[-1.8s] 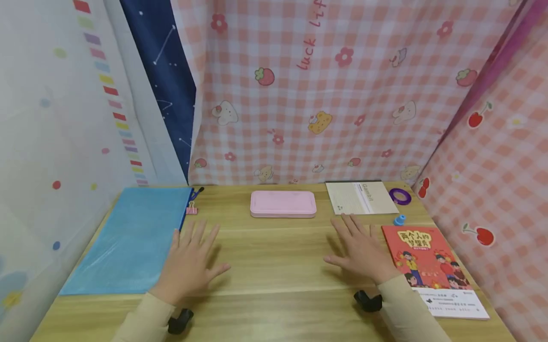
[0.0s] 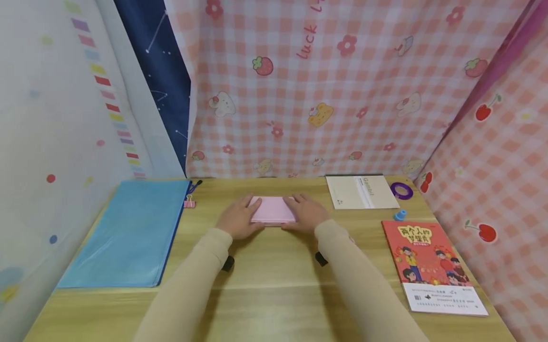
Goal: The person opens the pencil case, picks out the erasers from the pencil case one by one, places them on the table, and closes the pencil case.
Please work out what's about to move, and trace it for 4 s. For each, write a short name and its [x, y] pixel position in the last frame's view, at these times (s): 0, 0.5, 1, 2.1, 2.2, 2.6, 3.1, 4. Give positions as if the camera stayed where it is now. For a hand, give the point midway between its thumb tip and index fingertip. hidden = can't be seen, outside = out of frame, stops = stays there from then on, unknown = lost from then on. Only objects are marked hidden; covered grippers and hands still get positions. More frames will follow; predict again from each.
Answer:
pink pencil case: [273, 210] [269, 226] [264, 244] [258, 256] stops
right hand: [281, 210] [277, 225] [271, 242] [261, 251] [261, 251] [261, 252] [261, 252] [276, 250]

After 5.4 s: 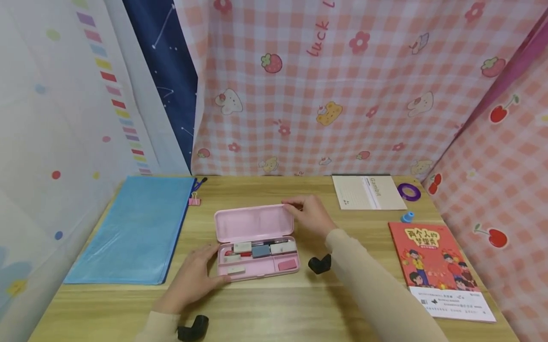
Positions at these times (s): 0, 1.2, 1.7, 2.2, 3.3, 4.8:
long white eraser: [283, 247] [281, 248] [283, 250] [293, 243] [332, 226] [331, 225]
left hand: [228, 255] [229, 255] [230, 255] [232, 265] stops
right hand: [280, 203] [281, 244] [280, 247] [291, 238] [327, 224] [283, 262]

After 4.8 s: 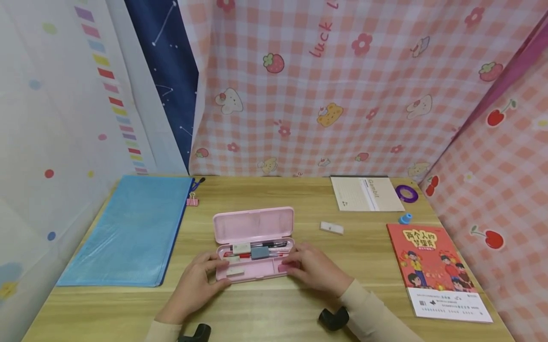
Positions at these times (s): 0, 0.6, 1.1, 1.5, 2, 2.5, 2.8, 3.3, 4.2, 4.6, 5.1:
pink eraser: [286, 267] [317, 255] [340, 245] [338, 243] [332, 236] stops
blue-gray eraser: [259, 252] [259, 252] [259, 252] [259, 252] [259, 252] [259, 252] [259, 252] [260, 252] [257, 254] [277, 246] [324, 246]
right hand: [282, 264] [294, 249] [335, 239] [331, 240] [326, 233] [326, 230] [322, 230] [265, 245] [256, 249] [276, 241] [319, 241]

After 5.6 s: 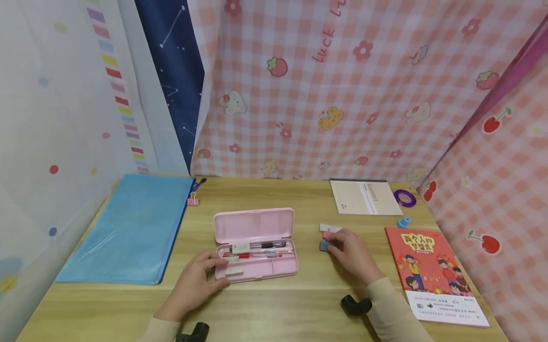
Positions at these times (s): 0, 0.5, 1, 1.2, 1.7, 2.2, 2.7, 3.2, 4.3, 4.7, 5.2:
wide white eraser: [241, 248] [241, 248] [241, 248] [241, 248] [241, 248] [241, 247] [241, 248] [241, 249] [326, 249] [333, 251] [333, 251]
right hand: [322, 240] [321, 241] [320, 240] [320, 239] [288, 239] [244, 244] [244, 246] [244, 247] [324, 247] [332, 249] [330, 249]

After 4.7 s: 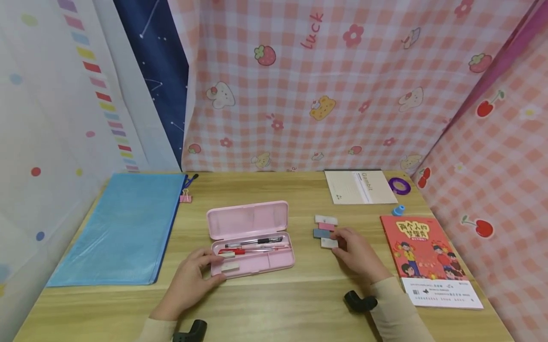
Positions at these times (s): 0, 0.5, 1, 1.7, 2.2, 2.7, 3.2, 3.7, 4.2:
right hand: [327, 241] [326, 241] [317, 237] [234, 252] [231, 252] [230, 252] [228, 254] [228, 256] [225, 250]

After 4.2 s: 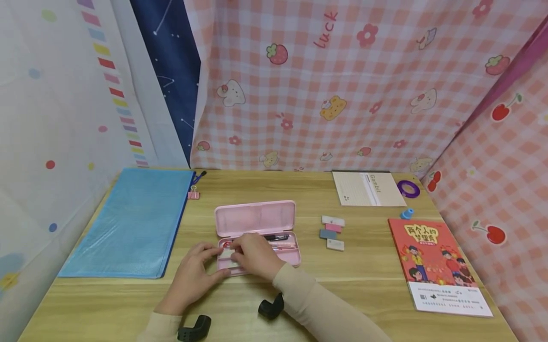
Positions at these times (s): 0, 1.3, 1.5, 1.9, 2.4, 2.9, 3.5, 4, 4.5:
small off-white eraser: [228, 254] [341, 257] [341, 257] [338, 254] stops
right hand: [232, 248] [342, 250] [342, 251] [338, 251] [337, 250] [337, 249] [306, 247] [241, 256] [239, 259]

